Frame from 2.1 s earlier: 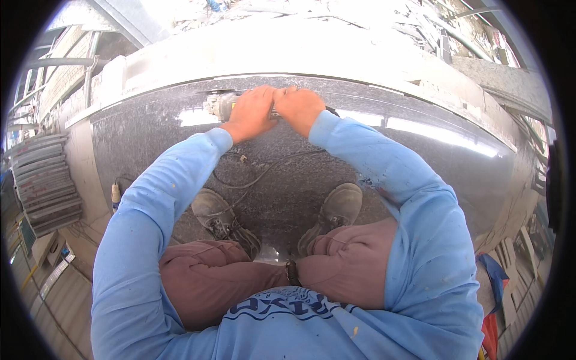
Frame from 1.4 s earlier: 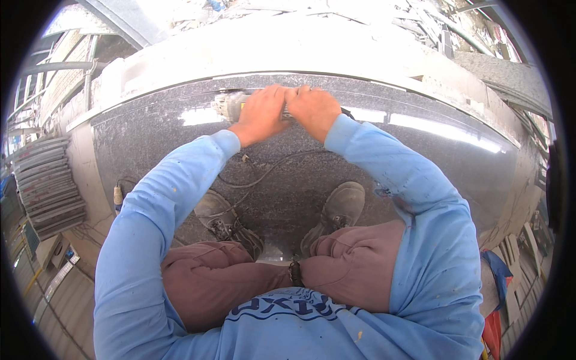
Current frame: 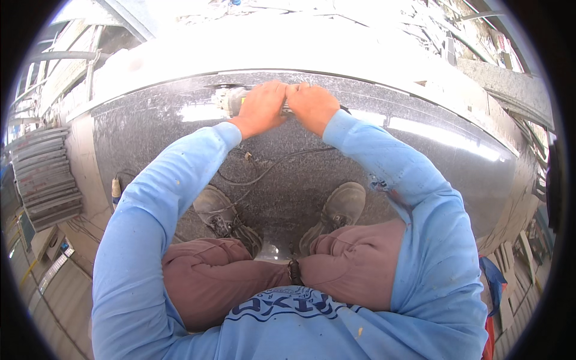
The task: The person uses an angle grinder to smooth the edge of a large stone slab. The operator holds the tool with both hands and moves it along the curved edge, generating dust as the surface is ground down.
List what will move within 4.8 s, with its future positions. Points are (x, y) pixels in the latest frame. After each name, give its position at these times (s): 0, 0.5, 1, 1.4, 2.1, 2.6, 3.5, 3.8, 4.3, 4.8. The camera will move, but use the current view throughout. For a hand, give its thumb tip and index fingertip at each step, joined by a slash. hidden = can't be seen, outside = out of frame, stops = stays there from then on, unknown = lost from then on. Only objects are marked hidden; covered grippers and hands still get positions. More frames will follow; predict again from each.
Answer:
corded angle grinder: (238, 102) (246, 102) (246, 101) (248, 102) (253, 102) (243, 101) (245, 101) (252, 101) (246, 102) (255, 102)
left hand: (284, 115)/(288, 93) (291, 117)/(295, 95) (292, 116)/(295, 95) (294, 118)/(297, 95) (298, 118)/(301, 96) (288, 116)/(291, 94) (290, 115)/(293, 94) (298, 118)/(302, 95) (292, 117)/(295, 95) (300, 117)/(303, 97)
right hand: (303, 106)/(298, 93) (312, 107)/(308, 95) (313, 106)/(307, 94) (317, 106)/(311, 94) (320, 108)/(315, 96) (308, 105)/(303, 93) (312, 105)/(306, 94) (319, 107)/(316, 94) (313, 107)/(308, 94) (321, 108)/(317, 95)

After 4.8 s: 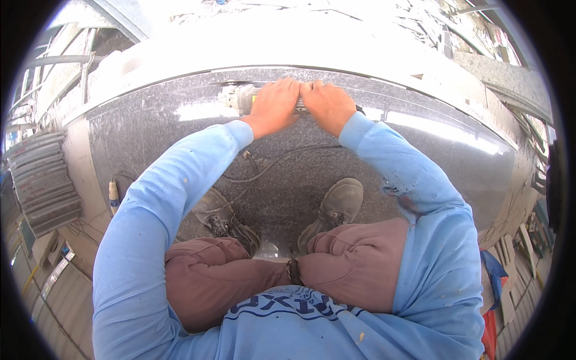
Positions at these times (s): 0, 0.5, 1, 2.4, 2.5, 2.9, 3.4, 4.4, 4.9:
left hand: (295, 113)/(297, 92) (290, 113)/(292, 90) (294, 113)/(297, 91) (302, 113)/(305, 92) (303, 114)/(307, 93) (298, 113)/(301, 91) (292, 113)/(293, 90) (306, 115)/(309, 93) (296, 113)/(299, 91)
right hand: (316, 103)/(312, 90) (312, 101)/(307, 89) (316, 103)/(311, 90) (325, 104)/(321, 90) (327, 105)/(322, 90) (320, 102)/(314, 90) (310, 104)/(305, 89) (328, 107)/(324, 90) (316, 105)/(310, 91)

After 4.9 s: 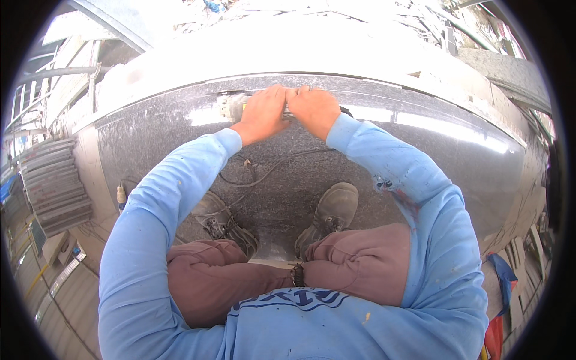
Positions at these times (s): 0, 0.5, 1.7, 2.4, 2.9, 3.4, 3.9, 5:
corded angle grinder: (240, 107) (247, 107) (237, 107) (250, 106) (242, 107) (253, 107) stops
left hand: (286, 119)/(287, 97) (294, 119)/(296, 98) (285, 118)/(285, 96) (297, 120)/(299, 98) (289, 119)/(289, 96) (301, 121)/(303, 98) (294, 119)/(296, 98) (295, 113)/(303, 96)
right hand: (304, 110)/(298, 96) (315, 109)/(308, 97) (302, 109)/(295, 96) (319, 109)/(313, 96) (305, 107)/(300, 96) (323, 110)/(315, 97) (317, 107)/(310, 96) (318, 105)/(307, 95)

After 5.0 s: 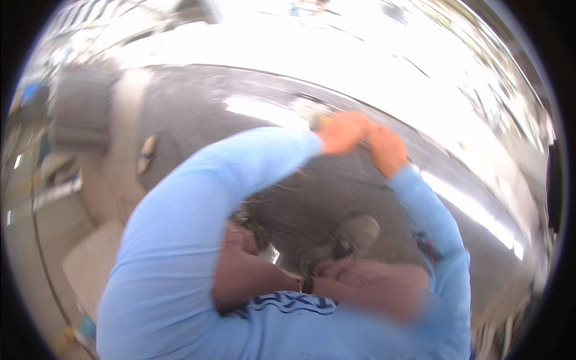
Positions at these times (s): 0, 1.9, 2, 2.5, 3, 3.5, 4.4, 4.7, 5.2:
corded angle grinder: (319, 120) (350, 122) (345, 120) (331, 121) (327, 121) (329, 121) (334, 124) (338, 126) (326, 121)
left hand: (356, 141)/(368, 129) (386, 145)/(389, 139) (380, 143)/(386, 136) (363, 146)/(372, 131) (361, 150)/(369, 132) (361, 151)/(371, 132) (366, 154)/(376, 135) (370, 155)/(378, 137) (360, 150)/(367, 132)
right hand: (377, 143)/(372, 130) (402, 156)/(397, 138) (396, 153)/(392, 135) (386, 146)/(385, 137) (383, 146)/(383, 136) (384, 147)/(385, 137) (391, 151)/(390, 140) (394, 152)/(394, 143) (382, 146)/(381, 134)

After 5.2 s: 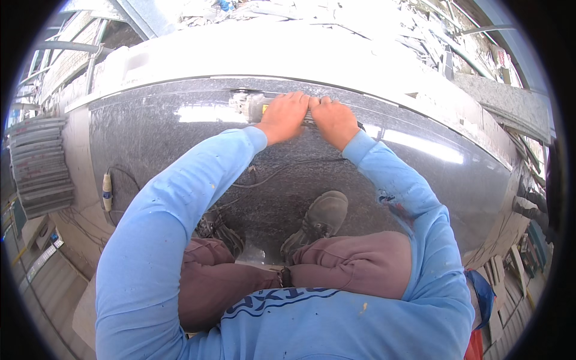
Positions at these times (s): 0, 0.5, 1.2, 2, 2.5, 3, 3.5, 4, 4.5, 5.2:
corded angle grinder: (259, 108) (271, 109) (269, 109) (261, 107) (275, 110) (263, 107) (273, 109) (270, 108) (272, 109) (278, 109)
left hand: (302, 127)/(304, 106) (313, 128)/(317, 109) (312, 129)/(316, 109) (304, 127)/(307, 106) (318, 130)/(322, 109) (305, 126)/(309, 106) (316, 128)/(321, 109) (311, 127)/(316, 107) (313, 129)/(318, 109) (321, 129)/(325, 110)
right hand: (324, 116)/(319, 105) (339, 120)/(334, 109) (337, 121)/(332, 109) (326, 116)/(323, 106) (344, 122)/(338, 110) (328, 115)/(323, 105) (341, 121)/(336, 109) (335, 120)/(331, 109) (336, 118)/(334, 109) (347, 123)/(341, 110)

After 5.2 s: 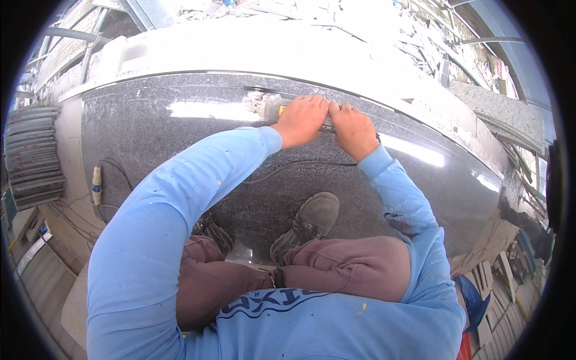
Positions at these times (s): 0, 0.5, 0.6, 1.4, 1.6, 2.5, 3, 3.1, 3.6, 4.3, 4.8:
left hand: (317, 130)/(323, 111) (308, 128)/(314, 108) (314, 129)/(321, 110) (306, 127)/(311, 108) (314, 129)/(319, 110) (318, 130)/(325, 111) (311, 129)/(317, 110) (309, 128)/(314, 109) (321, 133)/(328, 113) (323, 132)/(330, 114) (310, 129)/(317, 109)
right hand: (343, 125)/(338, 112) (332, 122)/(328, 110) (338, 125)/(335, 112) (328, 117)/(326, 109) (338, 123)/(335, 112) (344, 126)/(339, 113) (333, 120)/(332, 111) (330, 118)/(328, 109) (346, 127)/(342, 114) (349, 128)/(346, 116) (334, 121)/(332, 111)

